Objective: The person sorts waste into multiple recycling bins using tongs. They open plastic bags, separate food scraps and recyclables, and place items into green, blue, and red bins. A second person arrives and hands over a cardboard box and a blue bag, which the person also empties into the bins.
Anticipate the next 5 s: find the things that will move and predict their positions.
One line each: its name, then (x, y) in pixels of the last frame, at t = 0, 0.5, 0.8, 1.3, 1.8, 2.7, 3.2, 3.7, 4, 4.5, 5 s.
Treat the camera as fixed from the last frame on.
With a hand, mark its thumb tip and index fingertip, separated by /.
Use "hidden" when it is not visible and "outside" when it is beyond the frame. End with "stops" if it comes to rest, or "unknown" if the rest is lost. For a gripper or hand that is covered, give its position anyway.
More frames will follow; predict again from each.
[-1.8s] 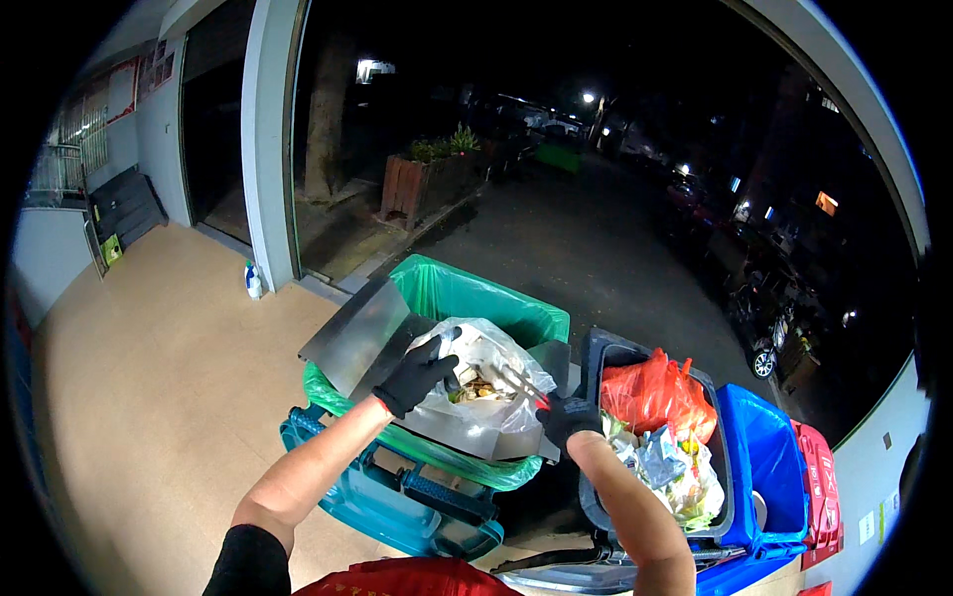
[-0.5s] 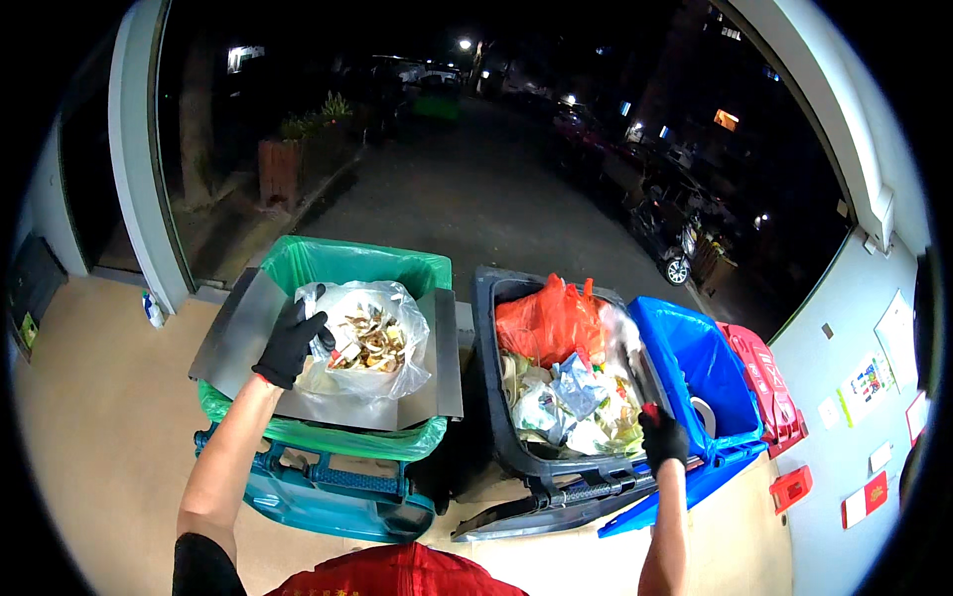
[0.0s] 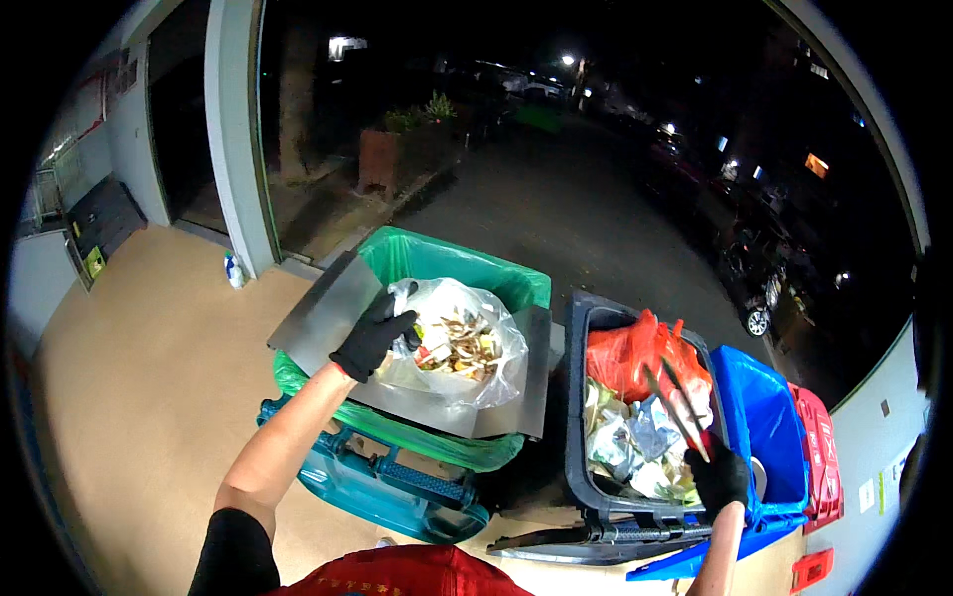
metal tongs with red handles: (682, 413) (455, 336) (456, 339) (501, 354) (510, 355) (592, 331) (715, 411) (695, 431) (712, 424) (465, 350) (469, 343)
clear plastic bag for food scraps: (456, 346) (457, 344) (441, 338) (433, 332) (422, 346) (447, 347) (457, 347) (460, 350) (453, 349) (447, 342) (444, 343)
small white plastic bag: hidden hidden hidden (473, 326) (468, 323) (525, 271) (696, 362) (691, 400) stops
left hand: (412, 315)/(416, 287) (411, 332)/(415, 306) (399, 324)/(405, 299) (402, 284)/(399, 247) (400, 305)/(393, 266) (403, 314)/(402, 286) (399, 321)/(398, 293) (405, 336)/(402, 304) (403, 344)/(402, 306) (392, 339)/(391, 307) (383, 338)/(383, 308)
right hand: (685, 458)/(701, 441) (457, 343)/(480, 345) (458, 348)/(471, 346) (519, 381)/(526, 364) (539, 396)/(543, 369) (612, 387)/(614, 371) (707, 443)/(709, 441) (699, 459)/(711, 460) (721, 459)/(737, 450) (487, 382)/(496, 367) (478, 358)/(493, 356)

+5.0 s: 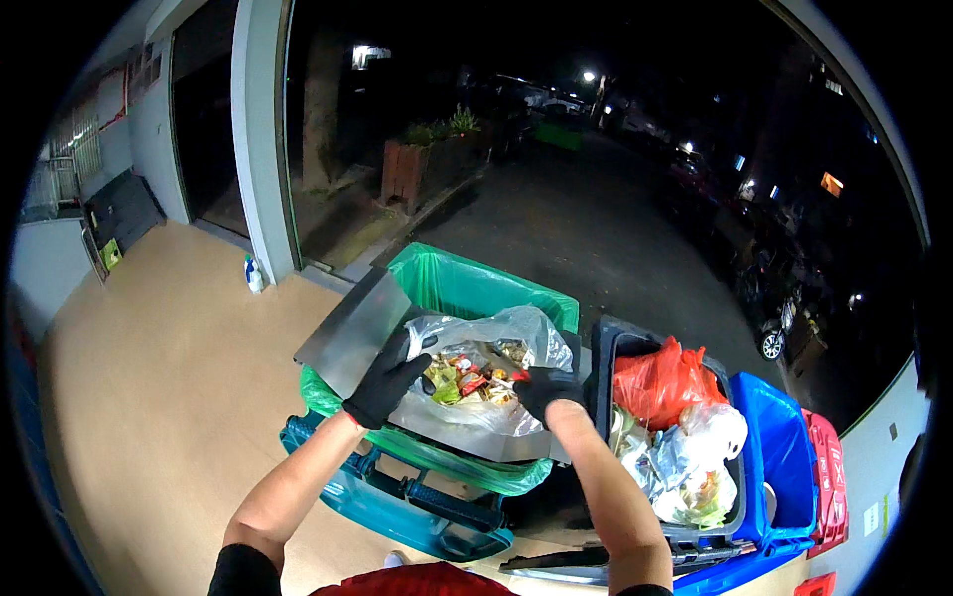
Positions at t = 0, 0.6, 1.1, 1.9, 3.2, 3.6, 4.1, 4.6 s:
metal tongs with red handles: (506, 368) (543, 375) (553, 392) (574, 431) (525, 420) (536, 392) (499, 385) (493, 391)
clear plastic bag for food scraps: (485, 370) (495, 377) (492, 385) (488, 386) (499, 396) (488, 394) (485, 391) (481, 388)
left hand: (425, 362)/(425, 330) (464, 355)/(465, 317) (463, 351)/(463, 315) (448, 358)/(451, 324) (445, 379)/(446, 341) (446, 382)/(446, 347) (438, 363)/(438, 328) (432, 363)/(430, 324)
right hand: (515, 384)/(528, 382) (557, 390)/(578, 394) (566, 416)/(576, 415) (604, 477)/(608, 456) (550, 454)/(560, 434) (549, 408)/(562, 388) (526, 409)/(535, 395) (508, 403)/(525, 384)

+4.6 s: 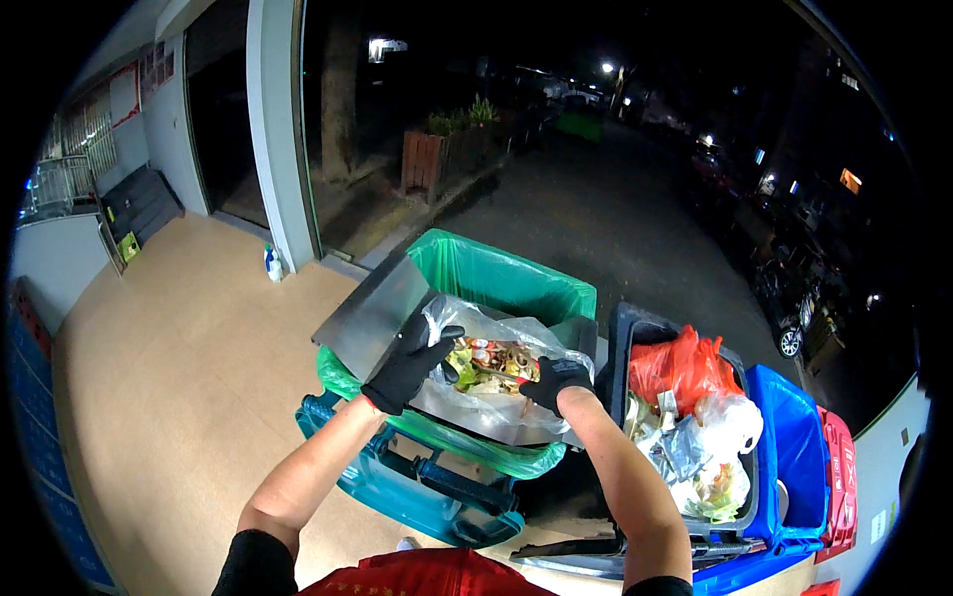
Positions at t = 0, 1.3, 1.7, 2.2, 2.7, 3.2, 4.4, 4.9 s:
metal tongs with red handles: (509, 374) (504, 361) (505, 354) (578, 423) (718, 439) (646, 427) (503, 406) (493, 424)
clear plastic bag for food scraps: (496, 368) (492, 365) (484, 365) (495, 373) (500, 377) (503, 385) (467, 304) (445, 344)
red and white wrapper: (481, 347) (481, 347) (477, 341) (541, 372) (687, 424) stops
left hand: (448, 342)/(446, 304) (445, 340)/(439, 299) (439, 341)/(435, 303) (439, 345)/(439, 309) (437, 364)/(437, 324) (424, 400)/(422, 353) (508, 136)/(510, 145) (435, 237)/(453, 230)
right hand: (523, 387)/(542, 368) (511, 378)/(531, 368) (520, 374)/(531, 366) (610, 470)/(616, 441) (721, 477)/(736, 465) (675, 483)/(685, 455) (538, 463)/(560, 413) (526, 468)/(537, 428)

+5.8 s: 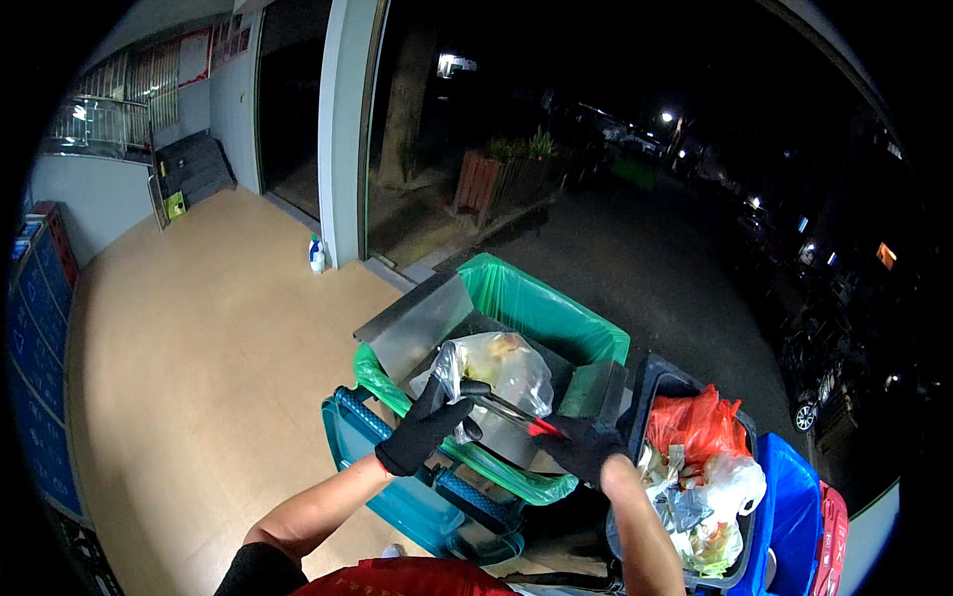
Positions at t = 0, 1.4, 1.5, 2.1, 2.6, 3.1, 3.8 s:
metal tongs with red handles: (514, 413) (538, 363) (542, 381) (539, 452) (518, 431) (583, 355) (550, 401)
clear plastic bag for food scraps: (494, 375) (489, 363) (489, 361) (505, 368) (509, 356) (526, 337) (514, 348)
left hand: (469, 407)/(455, 355) (425, 377)/(414, 333) (433, 375)/(423, 332) (553, 250)/(556, 257) (562, 227)/(558, 234) (570, 252)/(574, 241) (504, 303)/(506, 291)
right hand: (544, 439)/(546, 427) (555, 398)/(572, 365) (567, 417)/(580, 387) (571, 506)/(585, 468) (534, 455)/(538, 430) (597, 393)/(613, 361) (569, 434)/(579, 420)

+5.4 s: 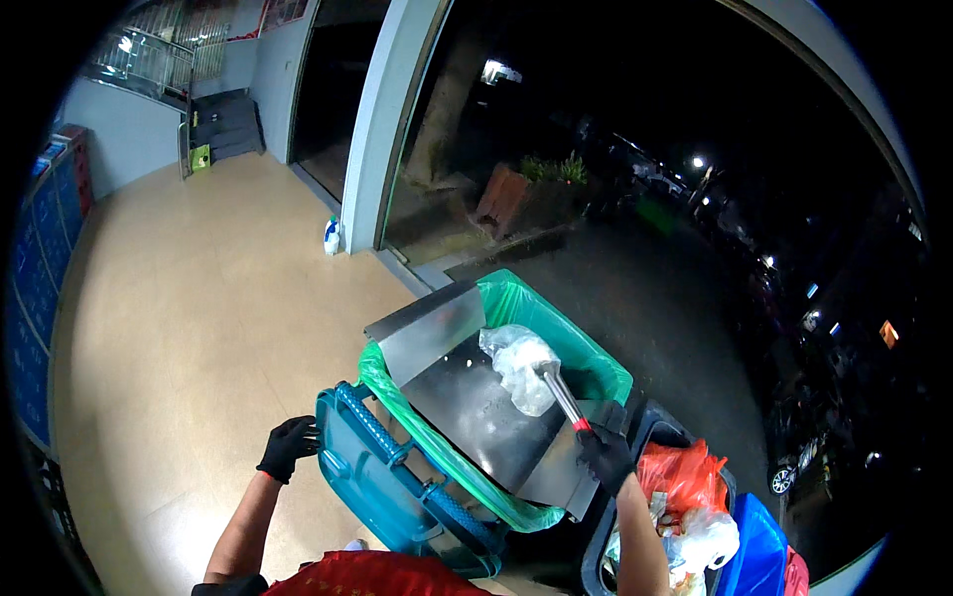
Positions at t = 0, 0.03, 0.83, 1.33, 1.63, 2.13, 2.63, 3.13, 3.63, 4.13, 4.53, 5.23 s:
metal tongs with red handles: (566, 399) (568, 396) (522, 404) (585, 387) (617, 363) (625, 341) (542, 432) (565, 437) (468, 407) (557, 396) (581, 441) (681, 499)
clear plastic bag for food scraps: (521, 367) (525, 368) (523, 388) (566, 374) (587, 357) (595, 333) (514, 406) (511, 409) (458, 385) (550, 380) (573, 419) (683, 467)
left hand: (305, 423)/(313, 421) (307, 423)/(316, 421) (307, 447)/(316, 443) (307, 460)/(315, 455) (303, 459)/(310, 455) (300, 459)/(307, 455) (313, 472)/(320, 469) (313, 481)/(321, 479) (303, 490)/(309, 487) (282, 491)/(287, 487) (298, 484)/(305, 482) (338, 481)/(342, 482)
right hand: (584, 434)/(579, 432) (582, 430)/(578, 431) (531, 432)/(551, 421) (592, 413)/(604, 404) (621, 395)/(637, 384) (628, 375)/(645, 360) (557, 460)/(566, 468) (579, 459)/(580, 472) (471, 438)/(493, 421) (556, 413)/(563, 412) (591, 453)/(594, 449) (663, 530)/(678, 526)

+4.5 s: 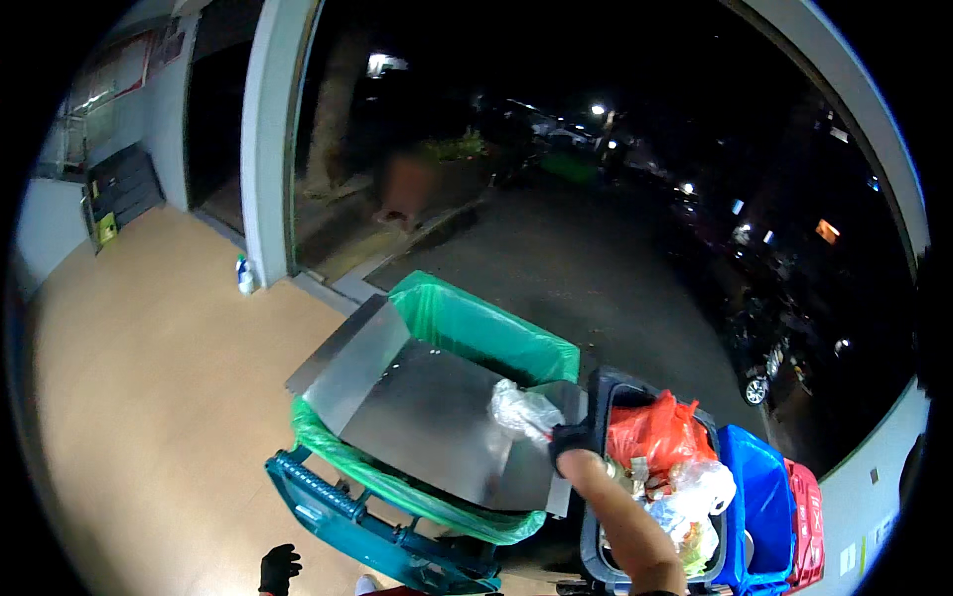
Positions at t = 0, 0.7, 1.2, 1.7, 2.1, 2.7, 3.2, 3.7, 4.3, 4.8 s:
metal tongs with red handles: (538, 429) (661, 459) (624, 522) (685, 539) (711, 515) (694, 513) (706, 518) (699, 504) (691, 488) (712, 497)
clear plastic bag for food scraps: (523, 410) (654, 429) (622, 516) (638, 519) stops
left hand: (283, 553)/(289, 549) (318, 537)/(323, 536) (370, 551)/(372, 552) (381, 575)/(385, 574) (382, 577)/(383, 573) (373, 576)/(377, 572) (380, 573)/(383, 569) (377, 591)/(378, 586) outside outside
right hand: (552, 439)/(555, 433) (652, 495)/(666, 484) (624, 543)/(632, 538) (689, 566)/(701, 547) (699, 536)/(714, 524) (697, 518)/(708, 513) (705, 541)/(718, 526) (697, 504)/(697, 493) (701, 504)/(710, 493) (711, 517)/(723, 512)

